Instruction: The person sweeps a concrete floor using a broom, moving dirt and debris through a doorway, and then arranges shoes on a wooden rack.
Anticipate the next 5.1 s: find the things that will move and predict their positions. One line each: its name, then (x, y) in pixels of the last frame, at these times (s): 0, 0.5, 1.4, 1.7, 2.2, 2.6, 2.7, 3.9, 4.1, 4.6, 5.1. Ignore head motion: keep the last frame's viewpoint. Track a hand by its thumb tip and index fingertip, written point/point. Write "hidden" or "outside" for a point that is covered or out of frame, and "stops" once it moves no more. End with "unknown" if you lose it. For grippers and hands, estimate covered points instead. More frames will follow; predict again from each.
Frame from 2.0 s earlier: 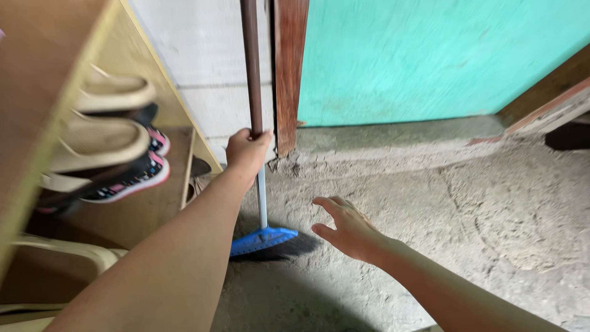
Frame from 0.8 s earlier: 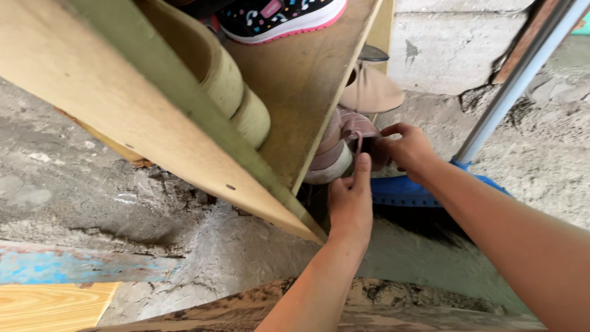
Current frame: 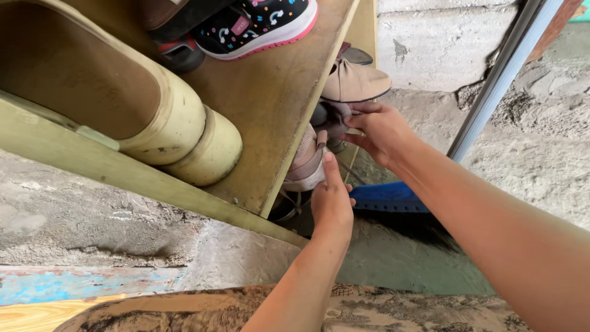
dusty pink sneaker: (334, 118) (349, 111) (342, 130) (342, 130) (342, 130) (342, 130) (342, 130) (342, 130) (342, 130) hidden hidden
beige pointed flat shoe: (355, 82) (355, 82) (370, 80) (375, 72) (367, 93) (360, 95) (349, 91) (349, 91) (349, 91) hidden hidden
left hand: (329, 156)/(350, 190) (347, 150)/(364, 180) (342, 161)/(352, 180) (352, 160)/(359, 181) (348, 165)/(358, 182) (344, 169)/(353, 187) (347, 176)/(357, 196) (467, 141)/(421, 120) outside unknown
right hand: (351, 119)/(345, 107) (363, 110)/(363, 102) (404, 80)/(388, 83) (395, 53)/(387, 61) (399, 93)/(393, 90) (395, 107)/(389, 106) (392, 124)/(385, 124) (549, 105)/(554, 83) unknown

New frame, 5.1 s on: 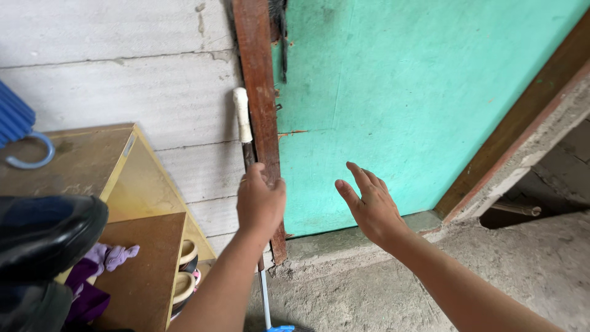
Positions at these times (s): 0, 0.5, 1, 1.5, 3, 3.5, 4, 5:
broom with blue head: (255, 212) (250, 209) (252, 211) (412, 251) outside outside outside outside
left hand: (280, 180)/(261, 167) (258, 169)/(234, 153) (258, 157)/(250, 159) (417, 247)/(410, 269) outside outside outside outside
right hand: (337, 183)/(352, 165) (337, 188)/(358, 171) (362, 201)/(384, 187) (484, 162)/(469, 172) outside outside outside unknown

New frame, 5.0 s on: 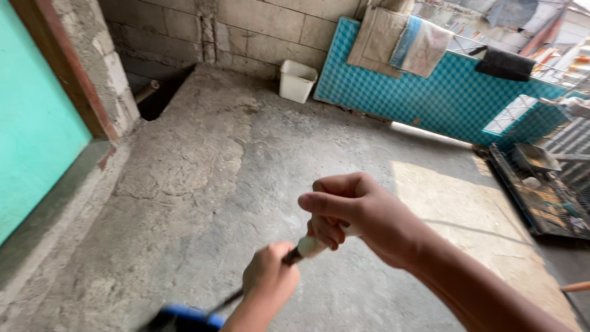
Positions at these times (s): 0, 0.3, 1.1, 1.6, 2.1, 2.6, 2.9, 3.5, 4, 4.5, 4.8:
broom with blue head: (272, 269) (293, 225) (241, 209) (87, 217) (59, 107) (53, 91) (90, 56) (95, 78) (87, 68) (120, 60) (94, 129)
left hand: (288, 261)/(289, 266) (323, 211)/(324, 216) (278, 197)/(278, 198) (146, 227)/(151, 225) (117, 126)/(115, 125) (108, 117)/(112, 125) (134, 87)/(134, 91) (132, 104)/(140, 109) (130, 93)/(132, 99) (144, 76)/(141, 84) (113, 129)/(113, 135)
right hand: (302, 210)/(315, 232) (371, 162)/(374, 187) (292, 145)/(298, 169) (98, 159)/(102, 182) outside (71, 22)/(72, 37) outside (123, 10)/(121, 24) (129, 6)/(126, 12) outside (71, 72)/(76, 79)

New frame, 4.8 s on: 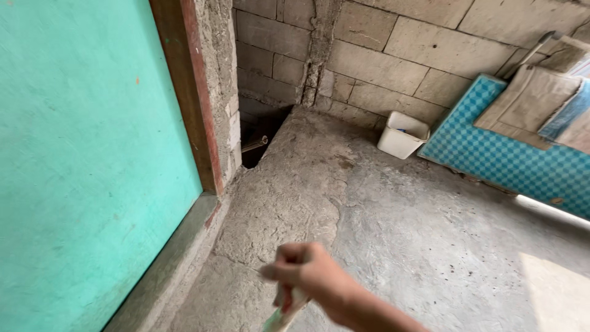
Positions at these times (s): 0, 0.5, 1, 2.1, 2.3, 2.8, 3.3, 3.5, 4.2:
broom with blue head: (277, 321) (319, 227) (288, 280) (268, 222) (297, 209) (284, 219) (284, 246) (297, 231) (296, 234)
left hand: (275, 282)/(276, 293) (336, 220)/(340, 226) (304, 271)/(308, 280) (294, 232)/(296, 236) (320, 224)/(319, 228) (302, 237)/(303, 238) (296, 254)/(301, 256) (315, 251)/(320, 250) (315, 251)/(318, 252)
right hand: (273, 259)/(279, 271) (399, 148)/(386, 152) (336, 216)/(348, 236) (323, 187)/(328, 200) (346, 179)/(352, 195) (317, 199)/(327, 215) (339, 205)/(340, 222) (338, 207)/(347, 228) (343, 219)/(358, 236)

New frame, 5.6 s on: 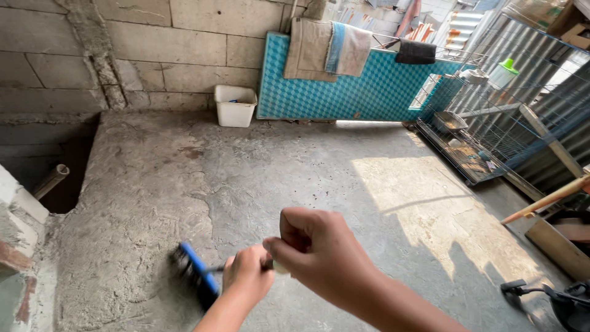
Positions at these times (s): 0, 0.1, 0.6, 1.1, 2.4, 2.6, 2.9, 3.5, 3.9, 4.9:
broom with blue head: (242, 267) (268, 243) (302, 320) (328, 224) (269, 236) (286, 209) outside outside outside outside
left hand: (267, 264)/(269, 263) (290, 242)/(291, 244) (303, 307)/(290, 304) (340, 223)/(337, 218) (300, 236)/(302, 239) (308, 231)/(312, 233) outside outside outside outside
right hand: (272, 242)/(302, 254) (309, 212)/(333, 227) (335, 217)/(345, 236) (366, 177)/(388, 202) (289, 192)/(318, 207) (297, 216)/(312, 232) outside outside outside unknown

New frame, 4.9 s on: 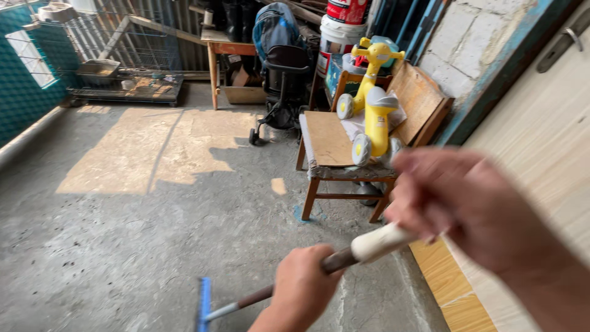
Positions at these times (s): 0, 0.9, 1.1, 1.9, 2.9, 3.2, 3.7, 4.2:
broom with blue head: (300, 279) (343, 241) (345, 261) (352, 270) outside outside outside outside
left hand: (340, 269)/(331, 271) (391, 245)/(368, 251) (383, 260)/(363, 266) (413, 271)/(392, 280) outside outside outside outside
right hand: (412, 167)/(401, 203) (447, 116)/(444, 160) (351, 162)/(360, 195) (420, 120)/(419, 157) (515, 269)/(500, 294) outside outside outside

